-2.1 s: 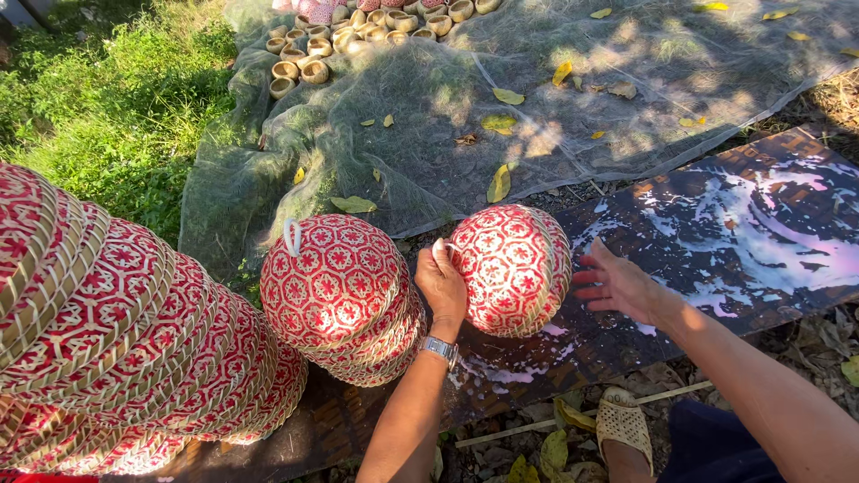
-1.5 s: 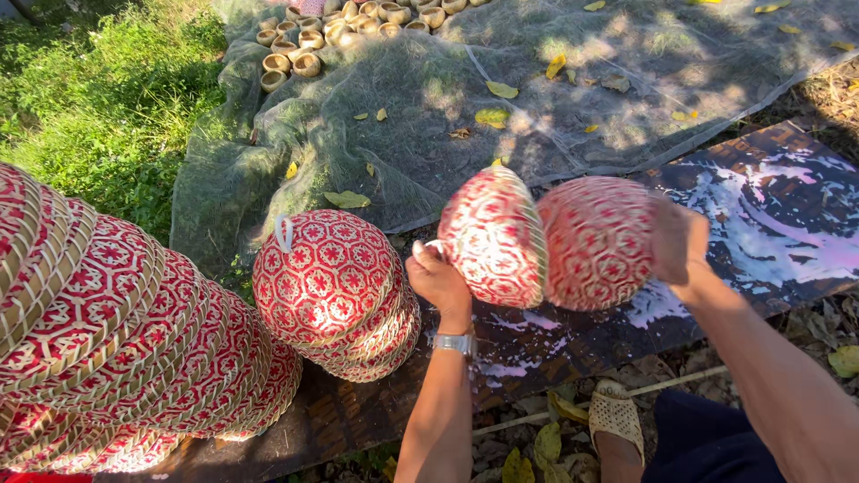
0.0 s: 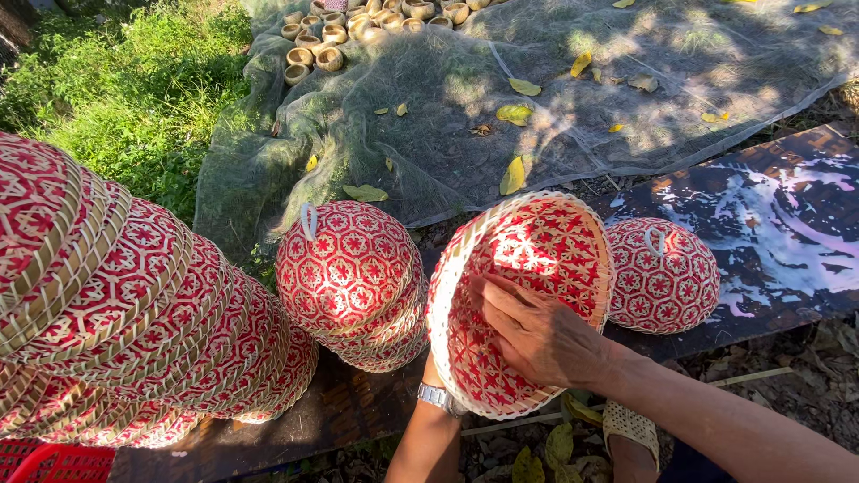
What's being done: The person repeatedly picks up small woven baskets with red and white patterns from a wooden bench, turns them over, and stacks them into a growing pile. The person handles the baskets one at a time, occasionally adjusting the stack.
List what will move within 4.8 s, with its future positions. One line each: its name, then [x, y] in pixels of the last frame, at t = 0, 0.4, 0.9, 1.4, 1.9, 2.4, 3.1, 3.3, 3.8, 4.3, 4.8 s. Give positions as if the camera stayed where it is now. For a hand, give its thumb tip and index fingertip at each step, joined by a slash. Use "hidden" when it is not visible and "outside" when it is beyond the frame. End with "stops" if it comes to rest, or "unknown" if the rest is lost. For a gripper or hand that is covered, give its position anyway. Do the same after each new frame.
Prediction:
red and white woven basket with white loop: [519, 303] [516, 305] [514, 310] [514, 294] [506, 217] [320, 220] [343, 247] [337, 252] stops
red and white woven basket with white loop: [659, 275] [659, 275] [659, 275] [659, 275] [659, 275] [659, 275] [644, 277] [648, 277] [646, 275] [582, 269] [551, 257]
left hand: [453, 293]/[481, 277] [463, 296]/[493, 278] [470, 323]/[478, 283] [468, 297]/[491, 275] [375, 182]/[406, 174] [244, 146]/[241, 163] [290, 183]/[261, 173] [332, 216]/[289, 184] [570, 306]/[569, 282] [515, 269]/[535, 262] [471, 270]/[495, 256]
right hand: [502, 337]/[484, 303] [494, 355]/[469, 291] [495, 356]/[478, 303] [500, 349]/[474, 288] [533, 299]/[524, 271] [565, 287]/[563, 266] [659, 242]/[689, 235] [664, 247]/[690, 256] [641, 240]/[667, 242] [598, 238]/[610, 243] [615, 215]/[600, 202]

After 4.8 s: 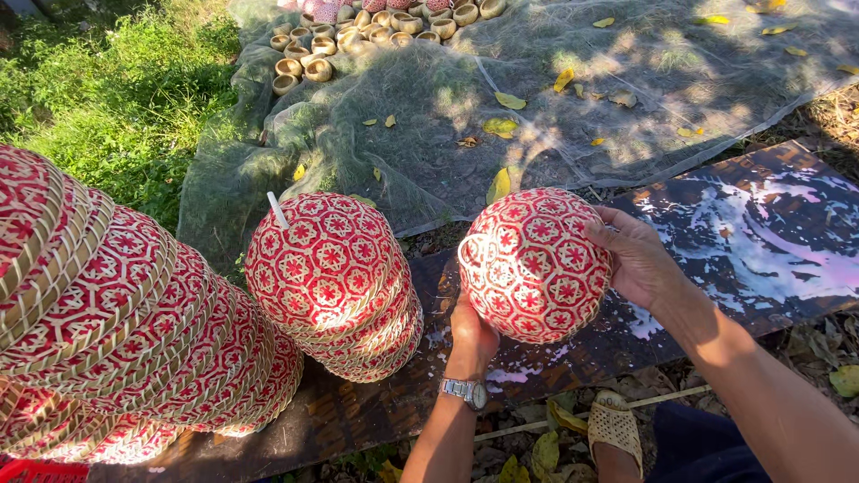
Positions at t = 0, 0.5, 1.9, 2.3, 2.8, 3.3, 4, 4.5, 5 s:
red and white woven basket with white loop: [534, 264] [508, 274] [506, 312] [510, 300] [518, 295] [524, 291] [516, 287] [521, 187] [283, 234]
left hand: [457, 278]/[481, 264] [452, 282]/[473, 258] [461, 324]/[480, 296] [474, 313]/[488, 288] [467, 308]/[491, 285] [469, 301]/[499, 281] [469, 286]/[508, 270] [459, 196]/[426, 132] [280, 197]/[255, 158]
right hand: [595, 223]/[581, 211] [529, 264]/[510, 242] [477, 354]/[472, 303] [482, 342]/[481, 309] [482, 337]/[476, 302] [490, 329]/[497, 300] [535, 283]/[516, 248] [627, 162]/[585, 124] [370, 166]/[370, 198]

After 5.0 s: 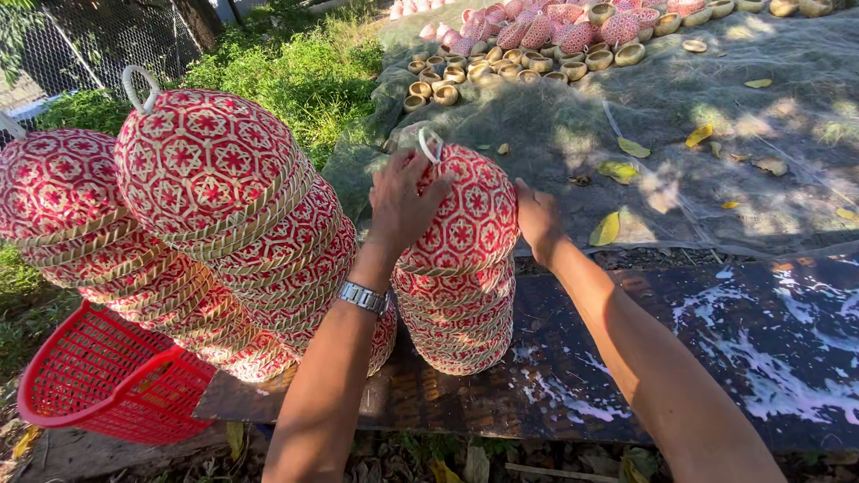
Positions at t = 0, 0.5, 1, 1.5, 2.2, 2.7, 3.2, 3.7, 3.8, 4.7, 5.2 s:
red and white woven basket with white loop: [454, 209] [452, 230] [449, 235] [438, 230] [447, 235] [463, 165] [450, 183] [450, 208] [445, 207] [472, 232] [474, 240]
left hand: [454, 181]/[440, 148] [443, 250]/[397, 191] [446, 258]/[392, 200] [443, 256]/[382, 204] [440, 190]/[431, 186] [382, 124]/[390, 133] [354, 174]/[376, 167] [384, 215]/[403, 198] [387, 215]/[405, 197] [384, 197]/[398, 156] [388, 216]/[417, 192]
right hand: [519, 174]/[508, 202] [510, 211]/[516, 195] [413, 186]/[433, 154] [416, 154]/[434, 166] [515, 254]/[515, 239] [498, 253]/[496, 234] [413, 267]/[392, 224] [424, 292]/[403, 219] [423, 291]/[404, 217] [423, 295]/[418, 268] [424, 296]/[417, 272]

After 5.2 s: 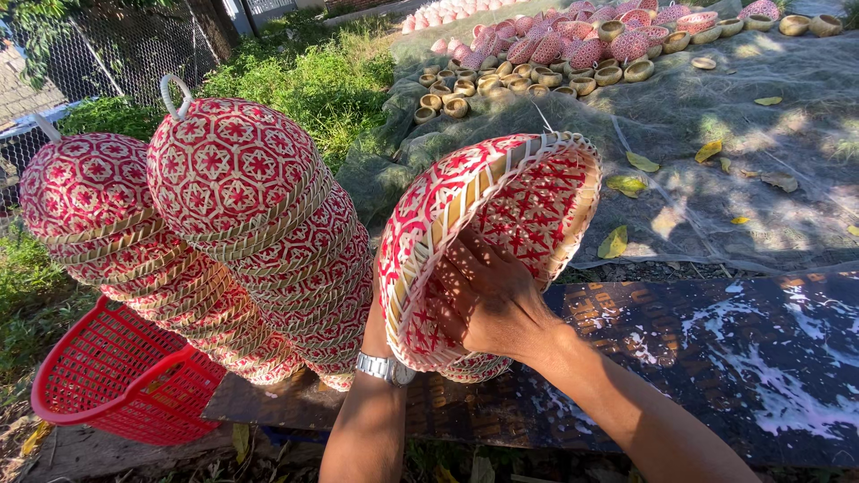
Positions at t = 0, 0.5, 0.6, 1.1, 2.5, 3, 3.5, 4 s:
red and white woven basket with white loop: [487, 248] [492, 253] [485, 238] [547, 225] [460, 251] stops
left hand: [405, 224]/[433, 201] [411, 216]/[439, 195] [411, 212]/[437, 192] [438, 210]/[439, 176] [389, 237]/[393, 230] [384, 259]/[385, 249] [389, 279]/[406, 268] [392, 263]/[413, 251]
right hand: [440, 301]/[434, 278] [438, 316]/[433, 284] [438, 315]/[430, 281] [626, 241]/[598, 207] [509, 265]/[513, 263] [531, 263]/[535, 250] [527, 249]/[509, 261] [532, 232]/[510, 243]

